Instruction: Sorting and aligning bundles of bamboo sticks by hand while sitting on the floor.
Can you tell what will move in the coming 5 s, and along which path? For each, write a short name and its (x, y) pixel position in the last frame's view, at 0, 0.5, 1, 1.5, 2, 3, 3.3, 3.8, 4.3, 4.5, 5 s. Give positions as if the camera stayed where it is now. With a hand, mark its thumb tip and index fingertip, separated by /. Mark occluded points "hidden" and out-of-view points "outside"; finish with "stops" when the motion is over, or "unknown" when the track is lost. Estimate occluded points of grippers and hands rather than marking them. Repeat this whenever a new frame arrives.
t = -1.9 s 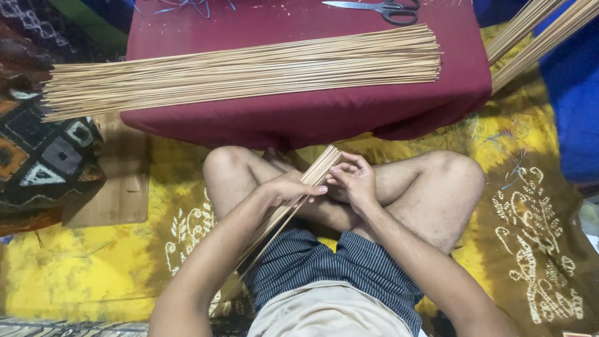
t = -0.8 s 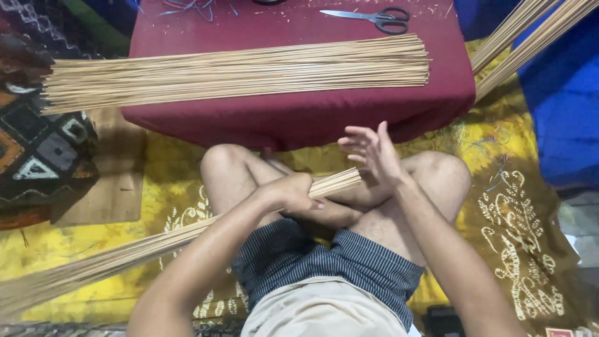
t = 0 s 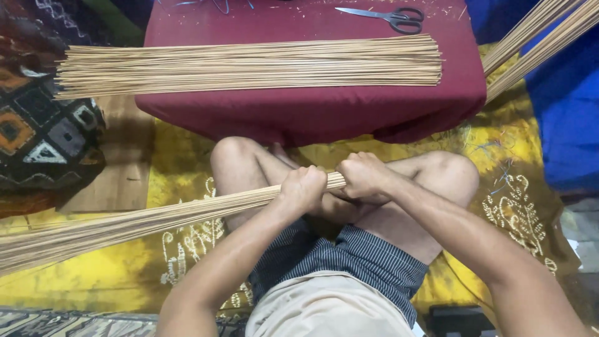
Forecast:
bundle of bamboo sticks: (178, 215) (178, 243) (180, 219) (179, 224) (179, 215) (180, 214) (181, 231) (182, 231) (180, 227) (176, 250) (179, 223)
left hand: (318, 195)/(313, 184) (330, 203)/(312, 202) (323, 194)/(317, 184) (326, 199)/(318, 200) (316, 195)/(313, 184) (319, 198)/(316, 188) (333, 202)/(316, 187) (314, 204)/(309, 203) (333, 201)/(317, 183) (337, 202)/(324, 199) (321, 193)/(319, 192)
right hand: (343, 192)/(349, 182) (349, 181)/(349, 169) (351, 191)/(356, 183) (351, 172)/(354, 166) (342, 196)/(353, 183) (349, 197)/(355, 186) (353, 184)/(355, 174) (347, 183)/(348, 171) (348, 183)/(353, 172) (348, 172)/(353, 167) (349, 201)/(348, 179)

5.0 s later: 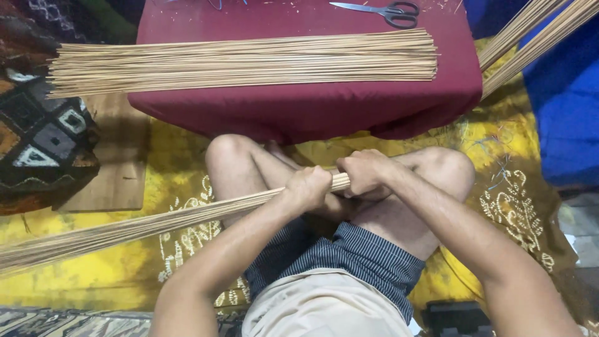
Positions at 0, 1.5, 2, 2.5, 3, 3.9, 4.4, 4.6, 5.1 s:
bundle of bamboo sticks: (178, 220) (177, 232) (179, 226) (182, 229) (182, 230) (166, 233) (174, 222) (170, 218) (161, 215)
single thin bamboo stick: hidden hidden hidden hidden hidden (256, 64) (173, 167) (179, 175) (171, 222)
left hand: (320, 190)/(318, 189) (320, 193)/(313, 184) (313, 190)/(307, 184) (315, 201)/(311, 198) (296, 183)/(286, 176) (291, 180)/(285, 174) (305, 162)/(298, 150) (299, 171)/(296, 163) (286, 170)/(281, 164)
right hand: (348, 198)/(347, 176) (340, 178)/(342, 169) (364, 135)/(348, 135) (345, 140)/(318, 160) (370, 71)/(371, 69) (393, 62)/(388, 56) (350, 158)/(341, 155) (339, 174)/(326, 168) (358, 157)/(357, 149)

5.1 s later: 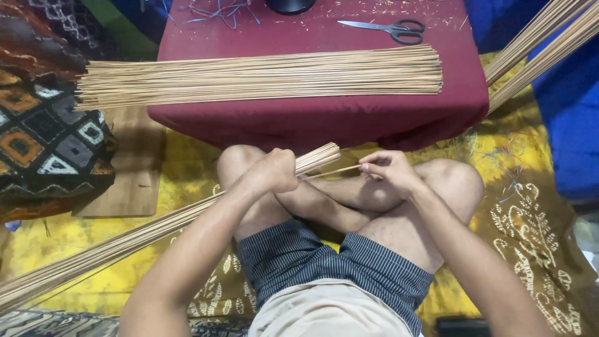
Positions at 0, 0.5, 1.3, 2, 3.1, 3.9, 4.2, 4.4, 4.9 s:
bundle of bamboo sticks: (168, 225) (258, 233) (272, 233) (267, 232) (179, 221) (178, 237) (180, 213) (177, 209) (183, 236)
single thin bamboo stick: (178, 231) (296, 253) (281, 241) hidden hidden hidden hidden hidden hidden
left hand: (289, 181)/(285, 176) (331, 186)/(310, 197) (337, 201)/(321, 202) (332, 204)/(315, 207) (324, 215)/(318, 208) (330, 211)/(315, 211) (326, 210)/(321, 202) (322, 197)/(320, 192) (329, 211)/(317, 211)
right hand: (362, 169)/(361, 161) (354, 168)/(358, 158) (346, 173)/(352, 165) (384, 146)/(372, 145) (343, 219)/(348, 198) (356, 184)/(355, 176) (354, 209)/(360, 187) (352, 205)/(360, 195) (358, 185)/(357, 177)

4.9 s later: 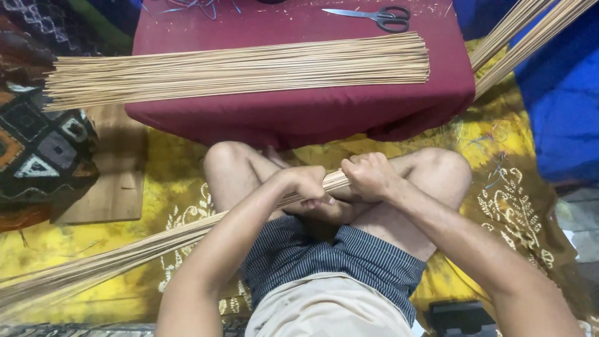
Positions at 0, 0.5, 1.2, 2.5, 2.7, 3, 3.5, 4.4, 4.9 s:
bundle of bamboo sticks: (178, 238) (176, 216) (178, 233) (178, 214) (179, 227) (179, 228) (181, 239) (186, 231) (185, 233)
left hand: (326, 205)/(314, 206) (312, 195)/(315, 192) (320, 201)/(312, 199) (313, 184)/(315, 184) (321, 199)/(312, 184) (315, 198)/(310, 191) (313, 196)/(309, 193) (310, 209)/(309, 207) (299, 209)/(297, 206)
right hand: (353, 178)/(352, 169) (343, 200)/(353, 188) (347, 186)/(345, 172) (352, 193)/(353, 187) (349, 189)/(347, 181) (344, 188)/(343, 177) (385, 121)/(359, 127) (357, 140)/(323, 157) (400, 123)/(358, 132)

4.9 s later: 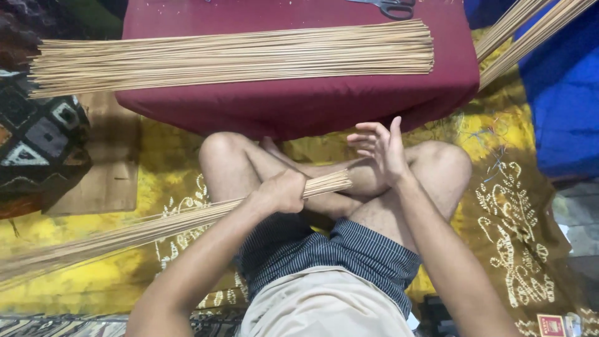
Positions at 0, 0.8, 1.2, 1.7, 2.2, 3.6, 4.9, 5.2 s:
bundle of bamboo sticks: (178, 224) (176, 213) (175, 226) (177, 224) (178, 223) (172, 208) (179, 206) (178, 212)
left hand: (295, 202)/(294, 199) (302, 190)/(306, 185) (315, 198)/(301, 176) (309, 195)/(302, 188) (301, 194)/(297, 188) (305, 186)/(303, 178) (301, 191)/(296, 187) (304, 193)/(300, 191)
right hand: (402, 118)/(358, 125) (337, 213)/(342, 203) (338, 182)/(340, 172) (331, 191)/(327, 163) (389, 111)/(353, 123) (340, 165)/(343, 165) (389, 109)/(351, 117) (363, 122)/(332, 130)

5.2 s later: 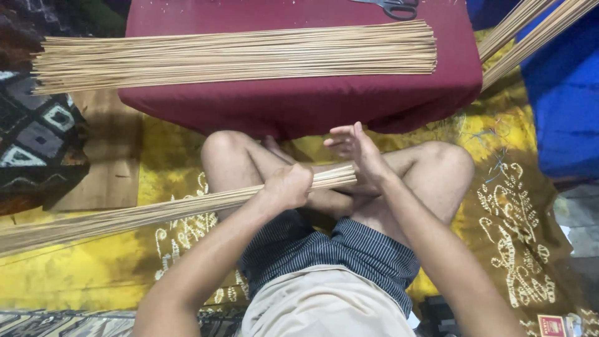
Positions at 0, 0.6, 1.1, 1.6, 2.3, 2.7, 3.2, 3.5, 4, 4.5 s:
bundle of bamboo sticks: (178, 210) (174, 200) (173, 197) (173, 208) (175, 210) (176, 237) (187, 223) (191, 223) (192, 224) (183, 230)
left hand: (303, 192)/(300, 189) (307, 177)/(308, 165) (302, 181)/(302, 173) (307, 175)/(306, 165) (310, 187)/(304, 181) (271, 171)/(266, 164) (277, 167)/(271, 162) (280, 166)/(265, 149) (282, 168)/(273, 166) (278, 168)/(273, 165)
right hand: (362, 121)/(331, 129) (334, 181)/(341, 172) (335, 180)/(339, 161) (337, 177)/(343, 168) (356, 119)/(324, 132) (352, 109)/(350, 101) (350, 59)/(346, 47) (350, 42)/(350, 34) (350, 45)/(348, 36) (354, 47)/(355, 44)

